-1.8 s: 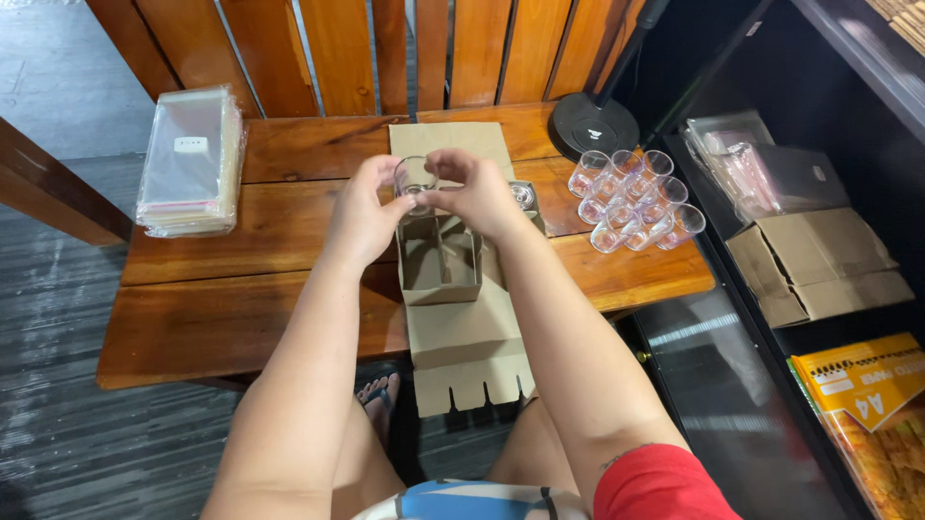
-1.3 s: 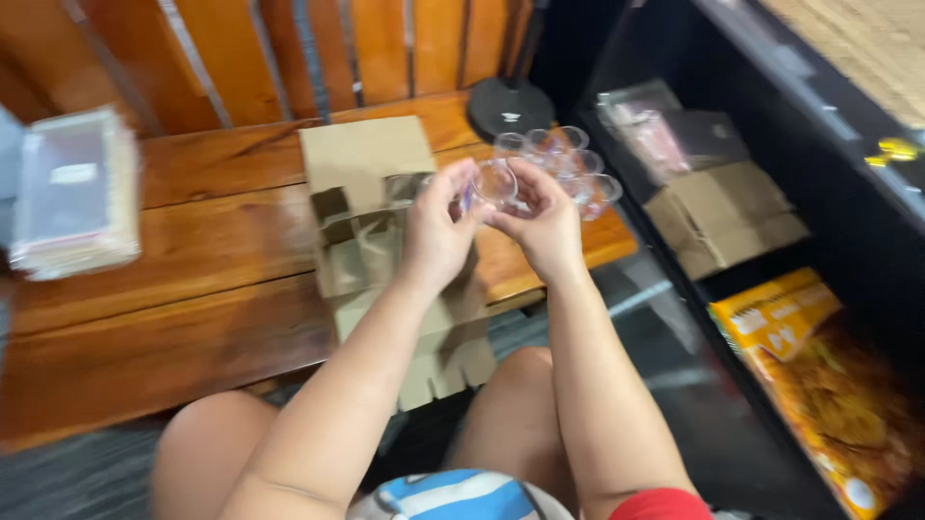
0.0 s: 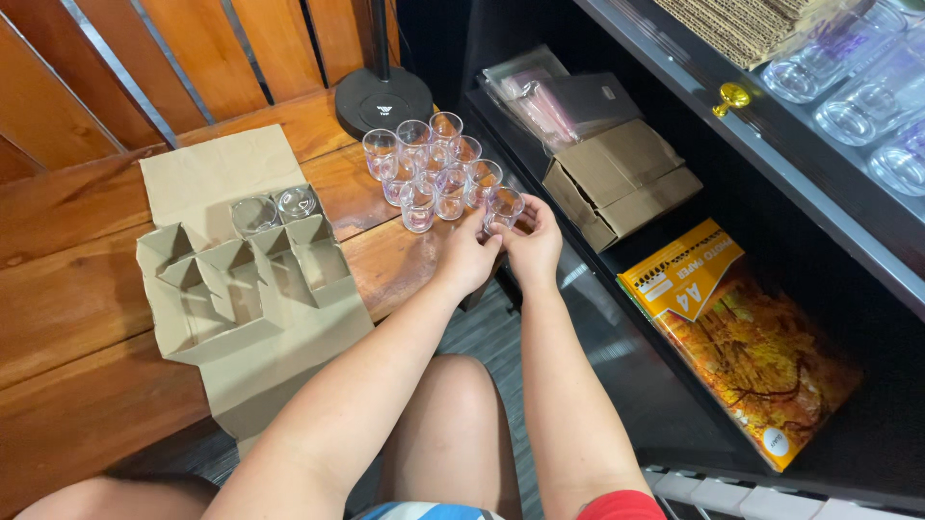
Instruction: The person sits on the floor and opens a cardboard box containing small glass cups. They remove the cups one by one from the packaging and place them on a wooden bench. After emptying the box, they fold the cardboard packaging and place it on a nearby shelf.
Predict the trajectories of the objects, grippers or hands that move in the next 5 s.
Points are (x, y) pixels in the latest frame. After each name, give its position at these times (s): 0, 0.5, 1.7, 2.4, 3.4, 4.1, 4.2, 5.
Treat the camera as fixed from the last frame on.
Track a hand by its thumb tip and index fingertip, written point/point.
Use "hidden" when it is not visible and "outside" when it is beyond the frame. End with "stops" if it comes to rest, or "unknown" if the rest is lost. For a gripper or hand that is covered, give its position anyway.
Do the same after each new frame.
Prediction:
small clear glass cup: (253, 214) (253, 214) (253, 214) (246, 213) (327, 195) (462, 228) (464, 230) (467, 219)
left hand: (500, 235)/(483, 208) (501, 238)/(483, 205) (270, 226)/(267, 207) (255, 232)/(239, 205) (324, 210)/(306, 181) (447, 245)/(444, 222) (452, 250)/(450, 225) (463, 250)/(452, 218)
right hand: (488, 226)/(519, 195) (490, 223)/(521, 192) (272, 215)/(267, 198) (251, 237)/(270, 204) (324, 219)/(343, 162) (451, 248)/(487, 218) (456, 248)/(491, 223) (458, 235)/(494, 221)

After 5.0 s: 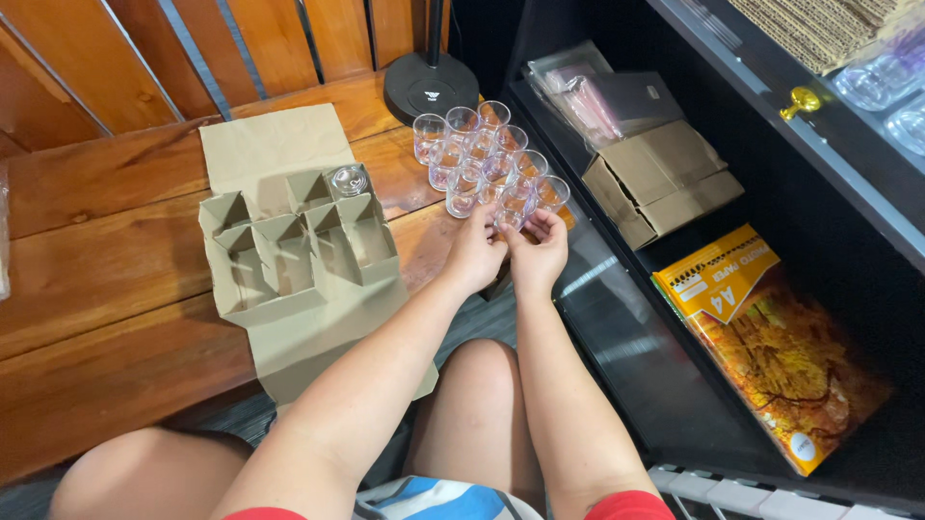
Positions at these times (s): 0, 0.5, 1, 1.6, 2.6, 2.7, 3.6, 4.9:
small clear glass cup: (348, 181) (348, 181) (348, 181) (339, 183) (342, 167) (346, 158) (464, 218) (477, 214)
left hand: (505, 239)/(495, 207) (505, 244)/(494, 210) (450, 232)/(461, 198) (327, 205)/(329, 184) (342, 208)/(333, 188) (340, 199)/(329, 185) (471, 238)/(445, 197) (483, 237)/(459, 207)
right hand: (501, 224)/(537, 213) (509, 232)/(535, 217) (457, 214)/(465, 202) (345, 196)/(345, 180) (331, 189)/(339, 152) (336, 180)/(337, 136) (471, 242)/(489, 218) (481, 235)/(498, 224)

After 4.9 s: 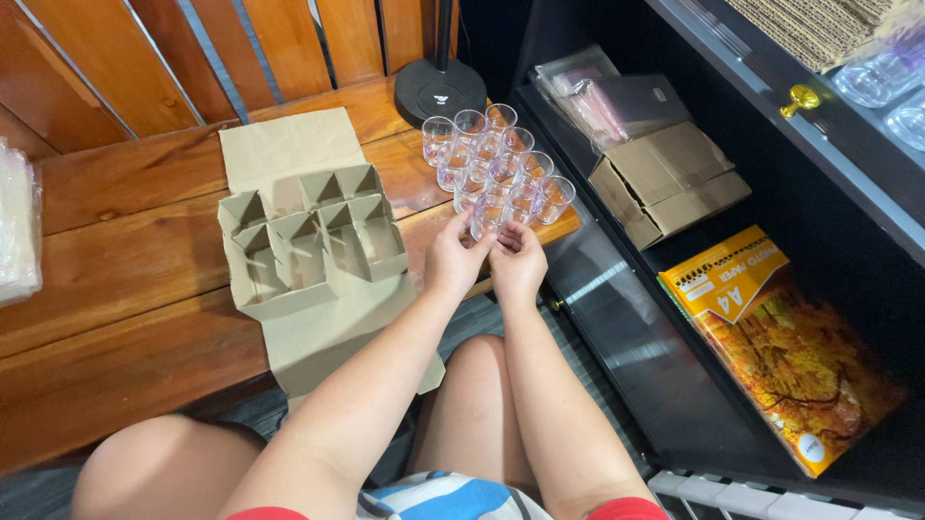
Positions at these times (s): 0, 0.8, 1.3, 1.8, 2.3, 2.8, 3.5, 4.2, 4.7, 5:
left hand: (493, 237)/(469, 209) (477, 326)/(479, 297) (354, 390)/(348, 345) (302, 443)/(323, 389) (258, 372)/(261, 357) (245, 254)/(220, 235) (273, 250)/(260, 242) (285, 270)/(255, 255) (284, 252)/(268, 269) (285, 248)/(269, 256)

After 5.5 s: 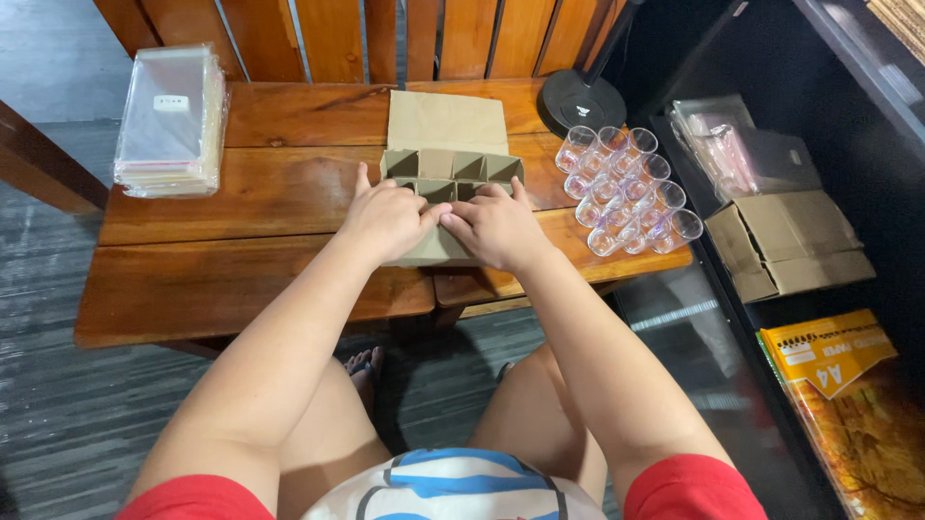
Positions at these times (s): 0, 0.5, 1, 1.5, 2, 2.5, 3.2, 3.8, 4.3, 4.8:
cardboard box with dividers: (452, 204) (450, 204) (451, 205) (448, 208) (451, 208) (452, 204) (452, 203) (476, 208) stops
left hand: (444, 208)/(423, 220) (439, 202)/(420, 222) (428, 202)/(425, 214) (404, 211)/(419, 202) (408, 206)/(426, 194) (421, 212)/(431, 213) (459, 227)/(431, 220) (475, 220)/(455, 212) (460, 213)/(449, 224) (455, 213)/(408, 161)
right hand: (444, 219)/(448, 219) (439, 212)/(444, 215) (436, 227)/(443, 216) (436, 245)/(441, 213) (434, 247)/(439, 214) (440, 231)/(444, 217) (445, 219)/(446, 211) (483, 249)/(467, 215) (480, 232)/(470, 212) (529, 219)/(562, 183)

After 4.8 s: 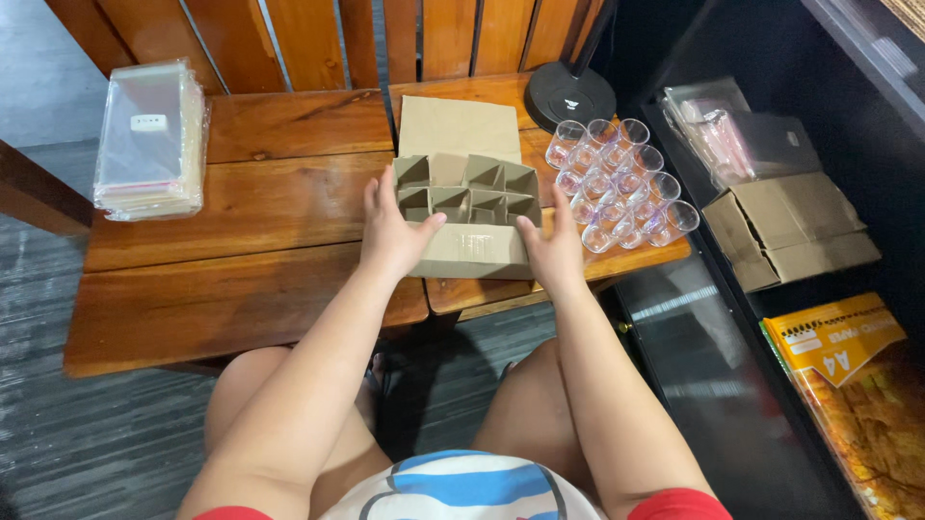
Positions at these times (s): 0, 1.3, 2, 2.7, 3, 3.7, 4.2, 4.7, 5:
cardboard box with dividers: (465, 212) (462, 216) (470, 215) (476, 217) (473, 219) (468, 226) (466, 191) (579, 191) (710, 221)
left hand: (442, 220)/(391, 169) (433, 166)/(423, 161) (401, 117)/(396, 131) (394, 157)/(399, 158) (426, 214)/(411, 185) (438, 231)/(410, 220) (422, 217)/(420, 212) (590, 234)/(457, 211) (685, 277)/(574, 220)
right hand: (519, 221)/(551, 182) (464, 174)/(467, 169) (513, 119)/(518, 141) (559, 131)/(536, 144) (533, 208)/(535, 185) (540, 222)/(532, 206) (589, 227)/(600, 223) (606, 295)/(622, 271) (709, 323)/(718, 301)

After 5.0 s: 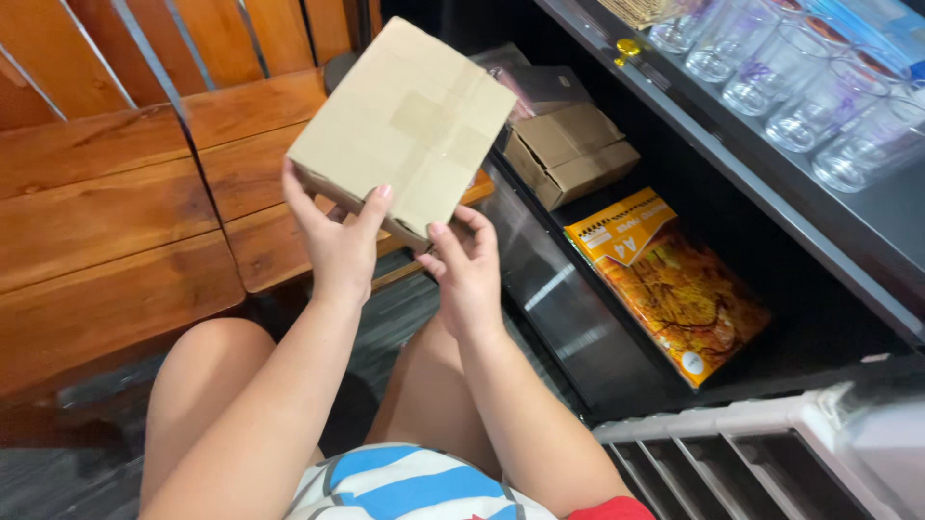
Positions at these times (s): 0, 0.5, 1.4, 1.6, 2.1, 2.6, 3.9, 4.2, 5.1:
cardboard box with dividers: (403, 133) (498, 170) (574, 184) (584, 147) (580, 123) stops
left hand: (392, 184)/(288, 157) (466, 210)/(403, 168) (522, 204)/(501, 164) (541, 172)/(515, 136) (549, 123)/(526, 99) (545, 129)/(527, 102) (473, 351)/(475, 346) (471, 349)/(470, 344) (395, 206)/(384, 184)
right hand: (434, 221)/(456, 207) (511, 239)/(531, 234) (569, 239)/(589, 245) (591, 195)/(611, 203) (591, 141)/(604, 159) (578, 157)/(596, 172) outside (420, 322)/(397, 343) (402, 209)/(424, 193)

